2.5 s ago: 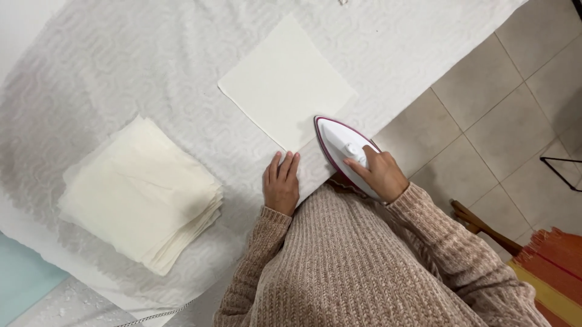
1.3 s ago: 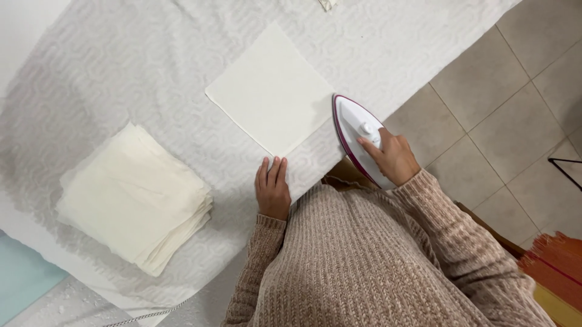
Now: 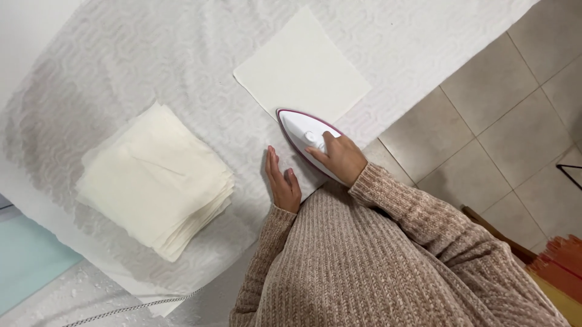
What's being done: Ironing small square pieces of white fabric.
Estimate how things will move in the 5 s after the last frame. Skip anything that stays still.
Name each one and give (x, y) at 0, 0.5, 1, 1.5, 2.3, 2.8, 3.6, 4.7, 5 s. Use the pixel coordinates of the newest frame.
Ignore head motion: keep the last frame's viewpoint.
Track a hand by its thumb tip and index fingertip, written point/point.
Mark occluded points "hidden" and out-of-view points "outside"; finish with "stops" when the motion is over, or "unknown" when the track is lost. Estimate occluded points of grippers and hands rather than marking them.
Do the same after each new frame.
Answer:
white and magenta iron: (311, 141) (312, 135) (322, 135) (379, 103) (454, 75) stops
white fabric square: (302, 71) (302, 71) (302, 71) (302, 71) (313, 94) (344, 100) (290, 96) (295, 100) (295, 107)
left hand: (289, 167)/(273, 150) (291, 166)/(279, 147) (302, 168)/(298, 148) (310, 167)/(305, 145) (305, 43)/(299, 35) (334, 52)/(328, 42) (290, 143)/(277, 136) (294, 159)/(293, 158) (294, 168)/(286, 166)
right hand: (308, 150)/(325, 144) (308, 147)/(325, 141) (317, 144)/(335, 135) (368, 106)/(387, 108) (386, 105)/(397, 91) (345, 117)/(345, 105) (264, 53)/(257, 47) (359, 111)/(367, 107) (362, 124)/(364, 108)

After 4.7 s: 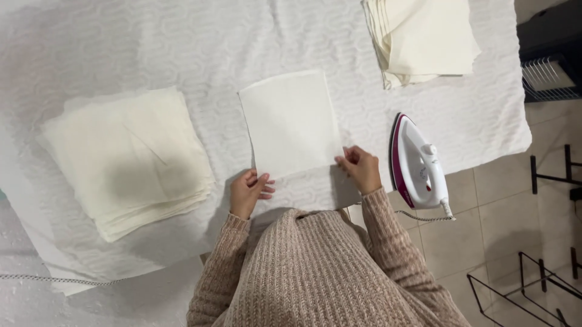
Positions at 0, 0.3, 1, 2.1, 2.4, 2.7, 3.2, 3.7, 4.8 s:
white and magenta iron: (418, 163) (418, 163) (418, 163) (420, 168) (400, 176) (391, 180) (372, 174) (360, 173) (319, 175)
left hand: (265, 175)/(264, 174) (262, 183)/(255, 178) (327, 169)/(329, 164) (327, 169)/(332, 167) (325, 169)/(332, 168) (324, 169)/(331, 166) (301, 173)/(300, 166) (261, 182)/(259, 180) (259, 180)/(251, 182)
right hand: (336, 159)/(343, 159) (335, 170)/(342, 157) (336, 168)/(337, 165) (418, 166)/(438, 158) (397, 184)/(412, 173) (375, 194)/(388, 182) (361, 191)/(372, 175) (350, 190)/(363, 176) (309, 192)/(323, 178)

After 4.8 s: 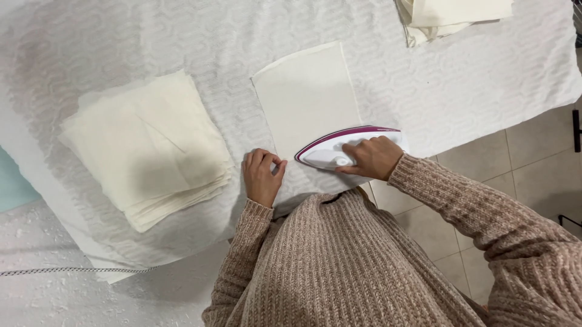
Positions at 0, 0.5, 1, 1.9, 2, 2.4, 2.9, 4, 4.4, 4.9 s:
white and magenta iron: (348, 150) (330, 153) (352, 164) (411, 152) (396, 154) (348, 151) (309, 150) (452, 110) (457, 121) (457, 121)
white fabric square: (306, 100) (306, 100) (306, 100) (306, 100) (306, 100) (306, 100) (306, 100) (322, 102) (356, 62) outside
left hand: (284, 161)/(277, 164) (265, 165)/(264, 157) (296, 177)/(297, 171) (299, 179)/(302, 170) (299, 180)/(302, 170) (297, 178)/(297, 167) (270, 162)/(277, 152) (338, 57)/(333, 42) outside outside
right hand: (338, 169)/(351, 154) (319, 170)/(332, 158) (337, 172)/(351, 160) (403, 148)/(417, 157) (393, 154)/(404, 159) (343, 155)/(353, 157) (296, 155)/(310, 148) (433, 93)/(462, 74) (377, 91)/(377, 84) outside

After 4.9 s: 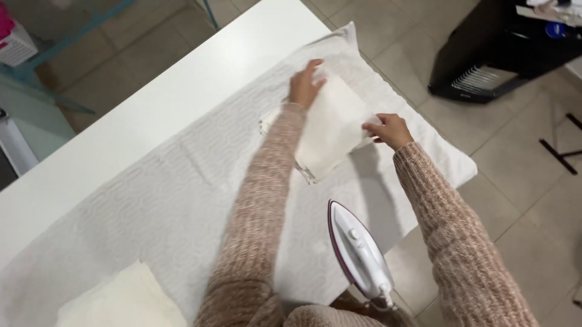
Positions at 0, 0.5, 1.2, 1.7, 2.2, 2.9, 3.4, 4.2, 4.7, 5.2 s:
white and magenta iron: (358, 249) (358, 249) (358, 249) (358, 249) (358, 249) (358, 249) (358, 249) (285, 265) (264, 258) (247, 292)
white fabric square: (335, 118) (345, 146) stops
white fabric square: (123, 300) (123, 300) (123, 300) (145, 325) (234, 298) (286, 246) (271, 258) (282, 243) stops
left hand: (324, 82)/(321, 60) (278, 248)/(271, 237) outside outside (168, 311)/(172, 304) (232, 251)/(236, 258) (206, 263)/(210, 250) (203, 285)/(188, 273) (197, 299)/(182, 285) (200, 298)/(188, 283)
right hand: (365, 129)/(368, 124) (376, 237)/(384, 221) (299, 267)/(294, 256) outside (269, 287)/(270, 280) (276, 321)/(273, 319) (295, 315)/(300, 308) (278, 265)/(296, 261) (258, 261)/(276, 246) (240, 300)/(257, 286)

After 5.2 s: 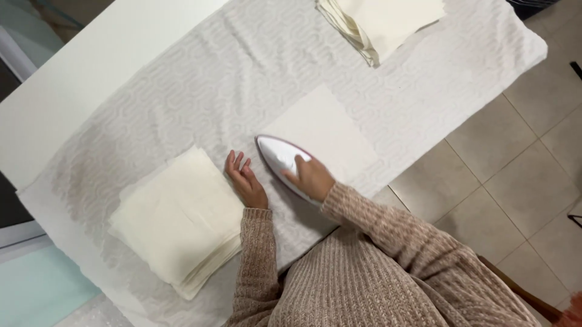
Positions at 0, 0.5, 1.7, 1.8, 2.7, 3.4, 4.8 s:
white and magenta iron: (290, 167) (351, 147) (368, 121) (370, 143) (426, 131) (437, 135) (437, 135)
left hand: (244, 167)/(231, 153) (312, 161)/(301, 142) (309, 187)/(290, 176) (310, 187)/(287, 177) (314, 227)/(312, 221) (312, 228)/(310, 228) (312, 216)/(303, 216)
right hand: (283, 174)/(297, 166) (340, 148)/(356, 143) (355, 124)/(369, 117) (358, 146)/(371, 136) (420, 135)/(432, 111) (353, 190)/(351, 188) (388, 158)/(388, 150)

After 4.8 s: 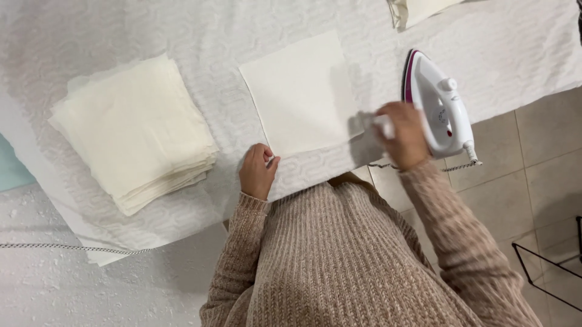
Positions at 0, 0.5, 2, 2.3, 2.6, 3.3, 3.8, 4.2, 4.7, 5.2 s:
white and magenta iron: (438, 106) (417, 127) (300, 175) (310, 172) (345, 180) (438, 128) (442, 145) stops
left hand: (278, 158)/(268, 154) (272, 158)/(258, 153) (264, 172)/(272, 169) (264, 174)/(273, 170) (273, 171)/(281, 163) (310, 190)/(303, 174) (319, 191)/(312, 173) (334, 190)/(321, 169) (349, 195)/(342, 172) (348, 190)/(340, 168)
right hand: (377, 119)/(380, 110) (414, 120)/(425, 125) (296, 186)/(312, 184) (306, 183)/(322, 182) (350, 192)/(364, 184) (415, 139)/(418, 126) (346, 156)/(349, 153) (344, 158)/(350, 152) (342, 160)/(347, 153) (371, 151)/(378, 144)

